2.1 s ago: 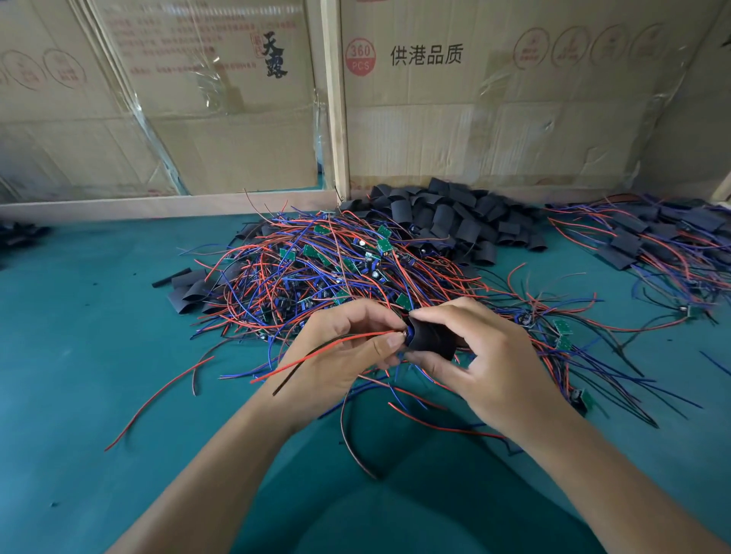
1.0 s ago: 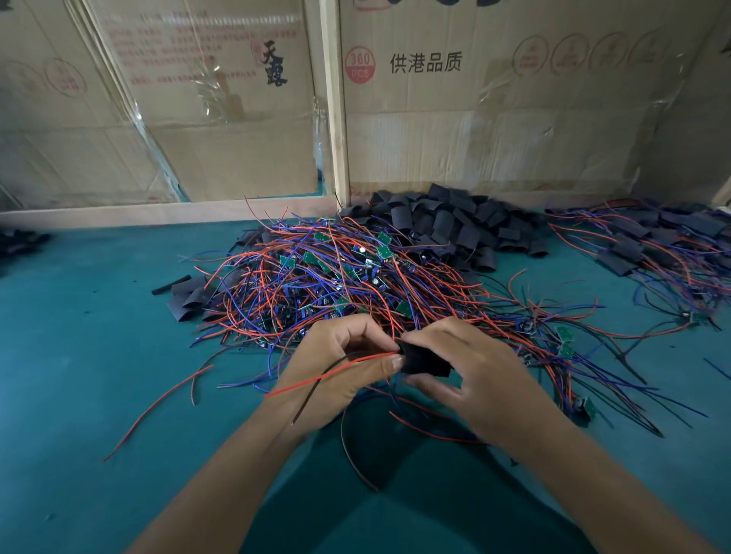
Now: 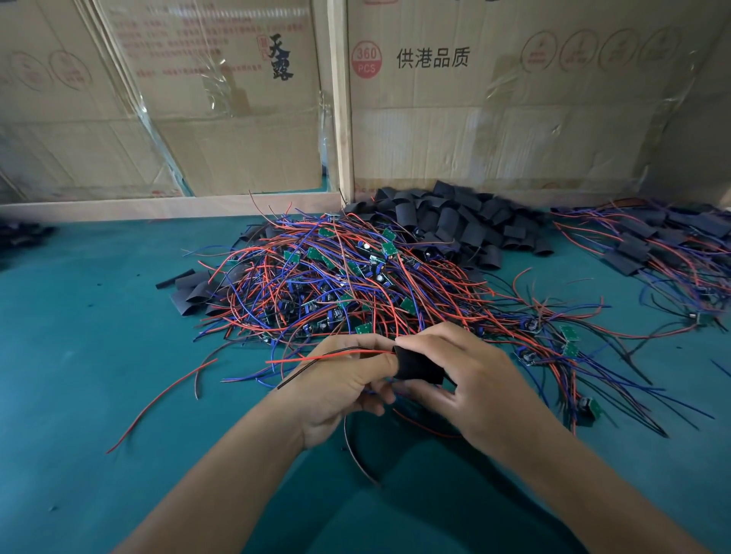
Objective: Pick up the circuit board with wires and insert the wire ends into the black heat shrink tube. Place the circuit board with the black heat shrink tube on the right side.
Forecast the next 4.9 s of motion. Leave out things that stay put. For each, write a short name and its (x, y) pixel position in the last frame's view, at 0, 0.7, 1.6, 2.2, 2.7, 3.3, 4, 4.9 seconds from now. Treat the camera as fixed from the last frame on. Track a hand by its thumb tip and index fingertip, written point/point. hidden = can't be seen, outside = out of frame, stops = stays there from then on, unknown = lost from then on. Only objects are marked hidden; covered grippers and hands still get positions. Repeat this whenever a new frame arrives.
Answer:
black heat shrink tube: (418, 366) (402, 333) (388, 341) (425, 337) (507, 278) (563, 254) (629, 226) (629, 226)
circuit board with wires: (396, 360) (407, 334) (394, 341) (422, 337) (501, 278) hidden hidden hidden
left hand: (399, 366)/(409, 362) (391, 311)/(399, 302) (397, 327)/(403, 349) (402, 327)/(441, 345) (389, 318)/(408, 341) (374, 307)/(376, 344) (376, 314)/(356, 350) (424, 376)/(397, 371)
right hand: (400, 386)/(396, 343) (423, 353)/(423, 352) (424, 347)/(419, 324) (424, 345)/(429, 325) (506, 279)/(521, 272) (638, 191)/(628, 183) (489, 250)/(504, 258) (429, 331)/(439, 325)

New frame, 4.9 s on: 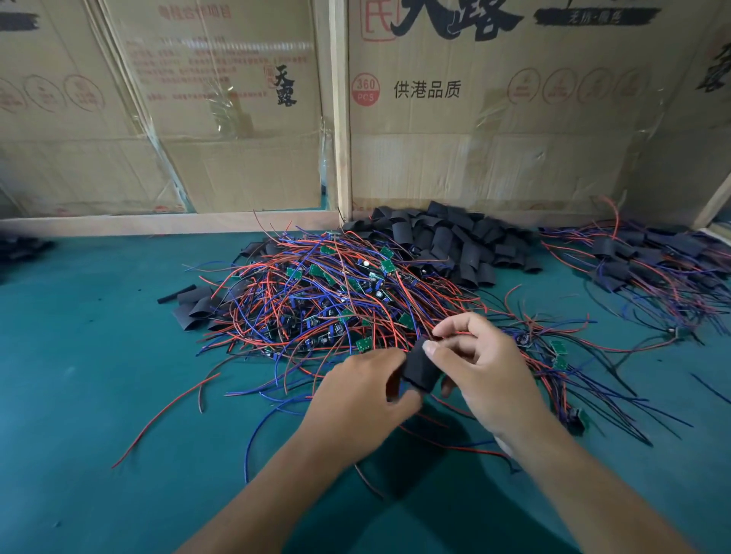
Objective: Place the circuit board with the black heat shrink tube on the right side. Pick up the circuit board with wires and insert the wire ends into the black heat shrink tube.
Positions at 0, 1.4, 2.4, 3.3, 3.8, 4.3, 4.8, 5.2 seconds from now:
black heat shrink tube: (420, 367) (445, 332) (450, 333) (453, 331) (447, 337) (449, 339) (426, 356) (423, 361)
circuit board with wires: (363, 344) (361, 347) (311, 312) (318, 304) (320, 312) (344, 325) (399, 354) (400, 356)
left hand: (424, 387)/(398, 383) (370, 344)/(363, 330) (317, 316)/(309, 312) (314, 306)/(309, 301) (320, 312)/(316, 311) (343, 340)/(340, 325) (398, 361)/(397, 354) (394, 346)/(392, 351)
right hand: (428, 344)/(437, 339) (437, 341)/(438, 333) (439, 343)/(444, 334) (440, 348)/(449, 323) (438, 354)/(442, 323) (434, 356)/(444, 326) (411, 372)/(418, 341) (411, 372)/(412, 346)

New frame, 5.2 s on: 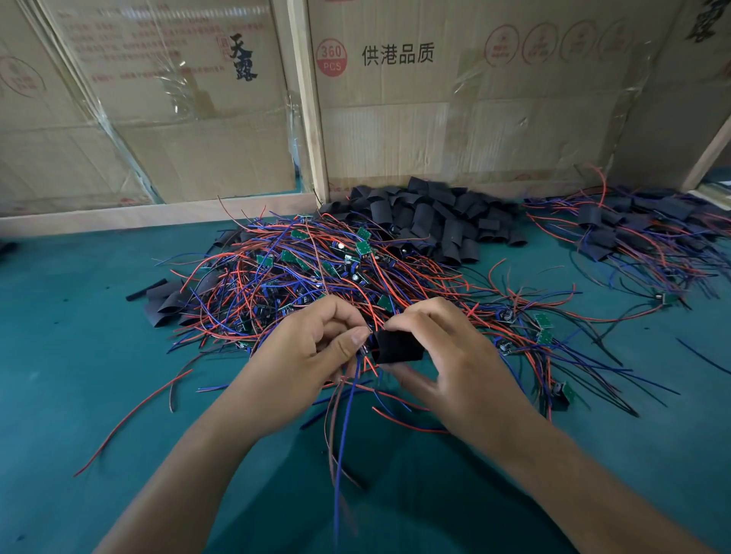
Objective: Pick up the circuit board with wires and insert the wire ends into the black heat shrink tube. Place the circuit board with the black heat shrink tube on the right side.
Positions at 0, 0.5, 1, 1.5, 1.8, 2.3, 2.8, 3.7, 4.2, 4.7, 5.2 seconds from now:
black heat shrink tube: (397, 346) (396, 354) (394, 359) (405, 345) (406, 346) (401, 344) (399, 349) (451, 304) (537, 257) (612, 215) (612, 215)
circuit board with wires: (365, 344) (367, 357) (369, 360) (383, 345) (385, 343) (383, 342) (385, 347) (446, 303) (594, 150) hidden hidden
left hand: (365, 333)/(363, 338) (364, 344)/(363, 340) (370, 340)/(367, 342) (373, 384)/(372, 350) (366, 337)/(367, 356) (370, 339)/(372, 356) (375, 340)/(372, 363) (378, 350)/(366, 351) (374, 355)/(361, 365) (382, 364)/(366, 373) (382, 360)/(364, 369)
right hand: (386, 359)/(386, 331) (390, 374)/(385, 337) (379, 379)/(379, 345) (388, 361)/(391, 333) (391, 364)/(393, 335) (398, 359)/(389, 330) (402, 363)/(392, 340) (439, 311)/(448, 302) (636, 158)/(626, 160) (478, 245)/(483, 235) (428, 248)/(464, 254)

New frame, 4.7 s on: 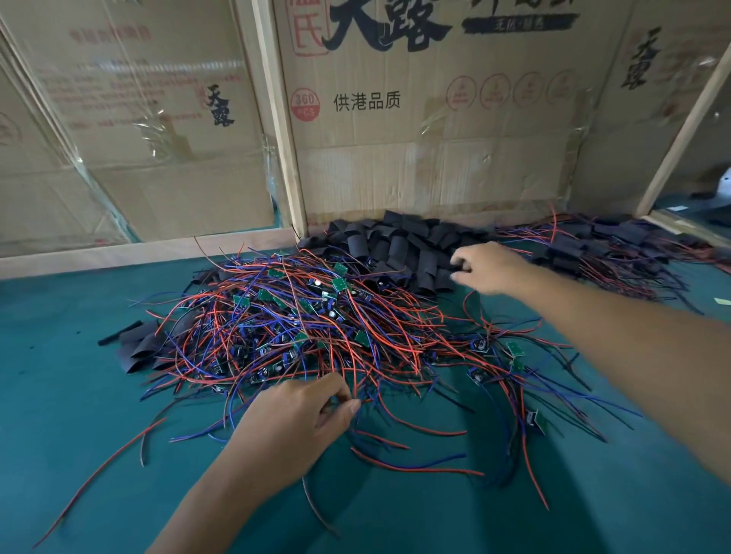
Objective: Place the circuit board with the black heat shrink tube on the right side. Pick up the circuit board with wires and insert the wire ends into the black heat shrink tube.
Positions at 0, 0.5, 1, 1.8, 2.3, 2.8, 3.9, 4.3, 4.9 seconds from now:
black heat shrink tube: hidden hidden (416, 307) (369, 388) (393, 358) (385, 363) (375, 372) (410, 334) (399, 339)
circuit board with wires: (339, 268) (339, 268) (339, 268) (339, 268) (342, 278) (330, 251) (314, 323) (259, 318) (231, 324)
left hand: (359, 402)/(344, 412) (358, 398)/(342, 407) (372, 414)/(347, 356) (394, 433)/(378, 349) (335, 303)/(339, 281) (328, 256)/(338, 248) (314, 300)/(330, 325) (272, 304)/(278, 323) (249, 310)/(254, 318)
right hand: (451, 275)/(456, 264) (403, 279)/(439, 283) (419, 305)/(420, 314) (371, 376)/(342, 379) (393, 348)/(368, 355) (389, 351)/(362, 358) (381, 365)/(360, 362) (401, 342)/(398, 318) (392, 351)/(399, 318)

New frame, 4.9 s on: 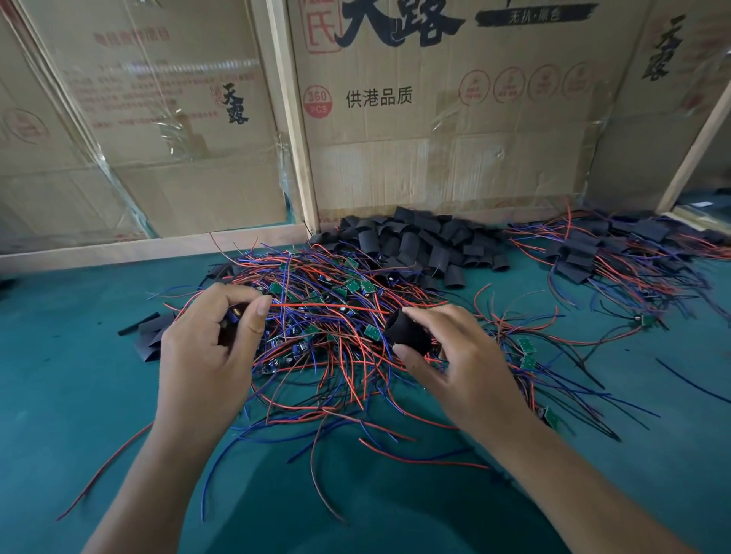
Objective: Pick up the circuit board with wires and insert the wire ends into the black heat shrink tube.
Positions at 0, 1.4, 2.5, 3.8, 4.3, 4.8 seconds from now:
black heat shrink tube: (408, 332) (382, 352) (381, 355) (380, 358) (379, 369) (409, 349)
circuit board with wires: (242, 312) (332, 356) (358, 355) (364, 358) (365, 367) (396, 349)
left hand: (260, 299)/(265, 307) (358, 372)/(336, 330) (360, 367)/(352, 353) (346, 367)/(365, 362) (353, 372)/(369, 370) (335, 352)/(349, 352)
right hand: (400, 344)/(408, 311) (379, 365)/(374, 324) (381, 367)/(380, 329) (379, 370)/(378, 334) (378, 383)/(376, 340) (408, 355)/(406, 336)

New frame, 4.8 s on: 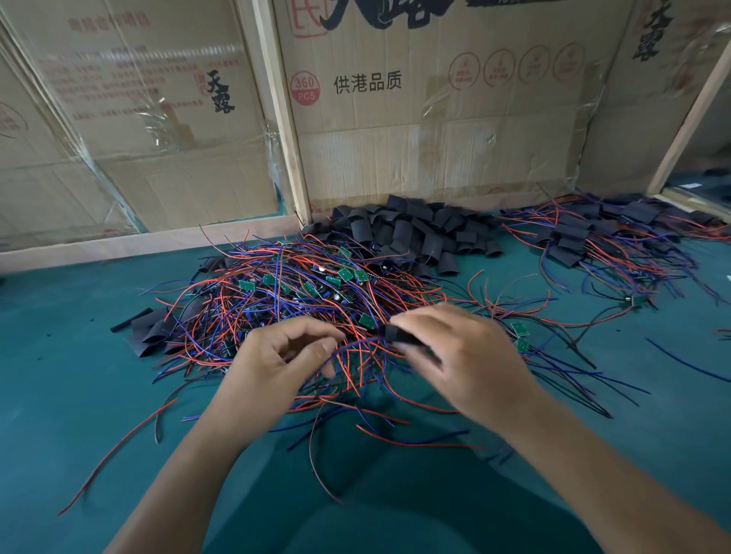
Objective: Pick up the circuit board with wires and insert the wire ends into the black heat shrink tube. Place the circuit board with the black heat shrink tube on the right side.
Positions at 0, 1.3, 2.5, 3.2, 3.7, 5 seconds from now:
black heat shrink tube: hidden hidden (417, 280) (370, 364) (382, 359) (427, 318)
left hand: (330, 340)/(344, 340) (311, 334)/(302, 355) (354, 361)/(328, 339) (396, 384)/(370, 342) (399, 409)/(374, 318) (348, 274)/(354, 275)
right hand: (403, 341)/(400, 322) (391, 263)/(411, 254) (429, 293)/(429, 285) (378, 363)/(370, 365) (376, 343)/(362, 357) (425, 300)/(405, 315)

